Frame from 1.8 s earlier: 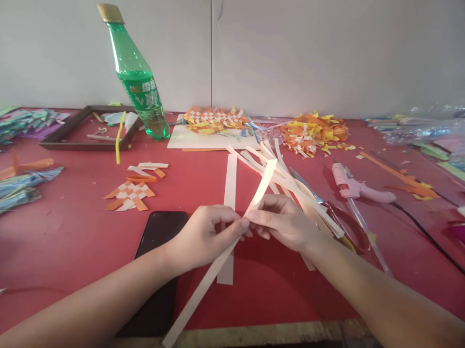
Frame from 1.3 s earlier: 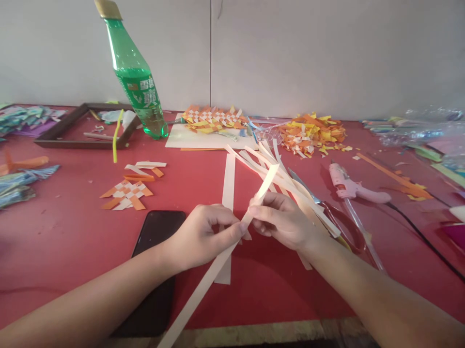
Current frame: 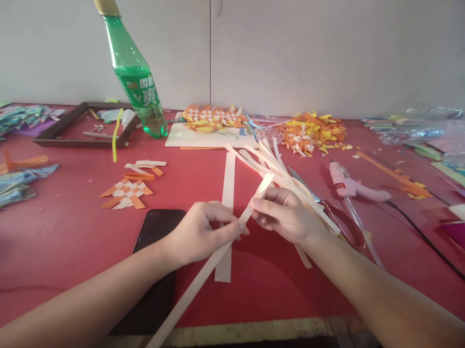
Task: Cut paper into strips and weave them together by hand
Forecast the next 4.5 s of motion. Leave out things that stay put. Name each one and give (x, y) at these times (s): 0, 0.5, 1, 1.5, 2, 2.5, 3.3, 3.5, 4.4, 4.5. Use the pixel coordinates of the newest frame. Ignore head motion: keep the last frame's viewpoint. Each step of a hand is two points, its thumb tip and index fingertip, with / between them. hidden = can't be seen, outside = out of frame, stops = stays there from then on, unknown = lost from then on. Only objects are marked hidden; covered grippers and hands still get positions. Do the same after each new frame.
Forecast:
long pale peach paper strip: (210, 266) (206, 265) (202, 266) (199, 265) (202, 268) (200, 268) (251, 245) (255, 250) (277, 271) (279, 275)
left hand: (246, 224)/(244, 237) (247, 221)/(240, 234) (246, 221)/(237, 234) (242, 221)/(236, 230) (245, 221)/(242, 229) (245, 220)/(233, 232) (230, 193)/(225, 197) (239, 205)/(234, 207) (249, 222)/(240, 224) (248, 225)/(240, 226)
right hand: (251, 199)/(256, 211) (245, 210)/(245, 220) (247, 209)/(255, 214) (244, 213)/(246, 220) (244, 211)/(251, 219) (250, 203)/(260, 211) (254, 192)/(251, 206) (237, 219)/(244, 222) (241, 212)/(245, 216) (242, 213)/(245, 217)

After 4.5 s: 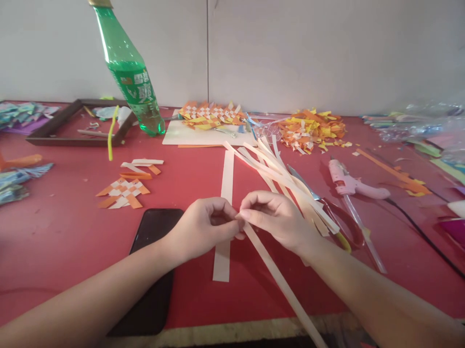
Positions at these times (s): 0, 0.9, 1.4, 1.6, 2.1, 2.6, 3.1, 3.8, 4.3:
long pale peach paper strip: (278, 275) (277, 275) (271, 260) (259, 240) (257, 238) (243, 217) (234, 209) (196, 178) (247, 244)
left hand: (247, 224)/(238, 226) (241, 215)/(238, 221) (222, 188)/(218, 197) (203, 176)/(200, 183) (241, 214)/(239, 216) (220, 182)/(218, 197) (233, 196)/(230, 210) (193, 164)/(186, 176) (256, 234)/(246, 237)
right hand: (240, 212)/(243, 216) (243, 214)/(245, 217) (244, 216)/(244, 216) (245, 220)/(244, 220) (243, 218)/(248, 220) (248, 216)/(249, 216) (243, 218)/(248, 217) (258, 207)/(262, 208) (267, 182)/(261, 190)

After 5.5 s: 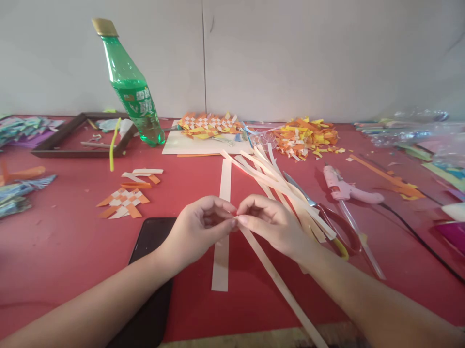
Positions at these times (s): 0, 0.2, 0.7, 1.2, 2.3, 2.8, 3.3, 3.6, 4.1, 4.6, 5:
long pale peach paper strip: (275, 276) (276, 277) (277, 280) (277, 274) (261, 251) (230, 213) (242, 228) (241, 226) (221, 204) (199, 191) (176, 185)
left hand: (238, 219)/(233, 214) (239, 224)/(232, 214) (239, 223)/(235, 227) (237, 214)/(232, 221) (242, 217)/(234, 222) (211, 187)/(207, 198) (244, 221)/(233, 228) (242, 219)/(235, 226) (233, 207)/(228, 213) (217, 193)/(217, 204) (194, 186)/(199, 196)
right hand: (239, 218)/(241, 220) (239, 221)/(242, 223) (240, 223)/(243, 224) (242, 222)/(246, 223) (241, 223)/(245, 224) (242, 223)/(247, 224) (242, 221)/(248, 223) (242, 222)/(247, 224) (240, 221)/(247, 223) (243, 221)/(248, 222) (252, 219)/(253, 222)

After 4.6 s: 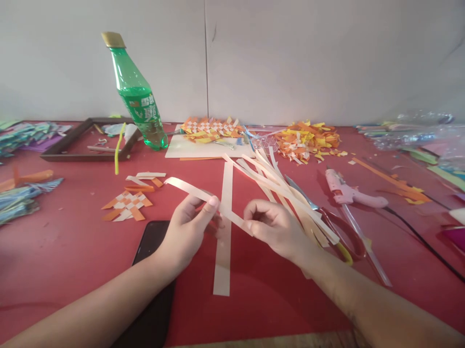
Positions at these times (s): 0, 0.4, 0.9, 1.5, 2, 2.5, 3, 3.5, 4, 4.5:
long pale peach paper strip: (201, 194) (179, 189) (268, 243) (253, 272) (278, 269) (277, 271) (281, 273) (286, 285) (260, 283) (258, 283)
left hand: (219, 196)/(218, 208) (196, 190)/(201, 200) (254, 238)/(239, 239) (240, 220)/(241, 215) (224, 202)/(218, 175) (218, 199)/(215, 186) (232, 213)/(235, 213) (236, 227)/(232, 233) (241, 219)/(235, 231) (235, 219)/(232, 233)
right hand: (245, 224)/(250, 226) (254, 223)/(254, 225) (250, 212)/(255, 246) (236, 244)/(250, 256) (251, 213)/(261, 234) (250, 215)/(259, 234) (242, 219)/(236, 230) (241, 233)/(243, 237) (237, 218)/(243, 226) (237, 219)/(243, 226)

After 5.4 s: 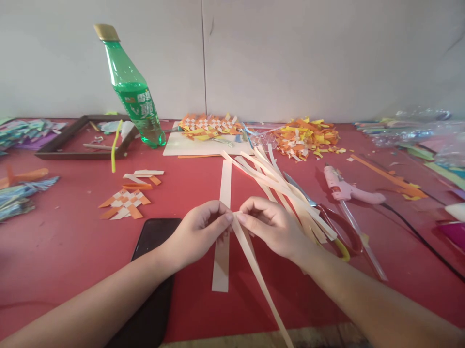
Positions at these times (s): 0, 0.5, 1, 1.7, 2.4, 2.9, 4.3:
long pale peach paper strip: (259, 276) (263, 276) (256, 274) (259, 275) (255, 270) (254, 268) (252, 258)
left hand: (233, 213)/(228, 227) (237, 214)/(232, 228) (235, 212)/(226, 227) (234, 209)/(226, 224) (236, 212)/(230, 224) (241, 219)/(237, 227) (242, 219)/(241, 229)

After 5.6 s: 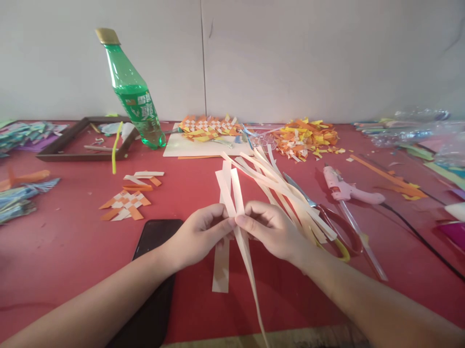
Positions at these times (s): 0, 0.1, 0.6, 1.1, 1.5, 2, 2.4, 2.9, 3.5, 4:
long pale peach paper strip: (245, 251) (246, 249) (243, 250) (246, 251) (244, 252) (242, 249) (243, 247) (236, 248) stops

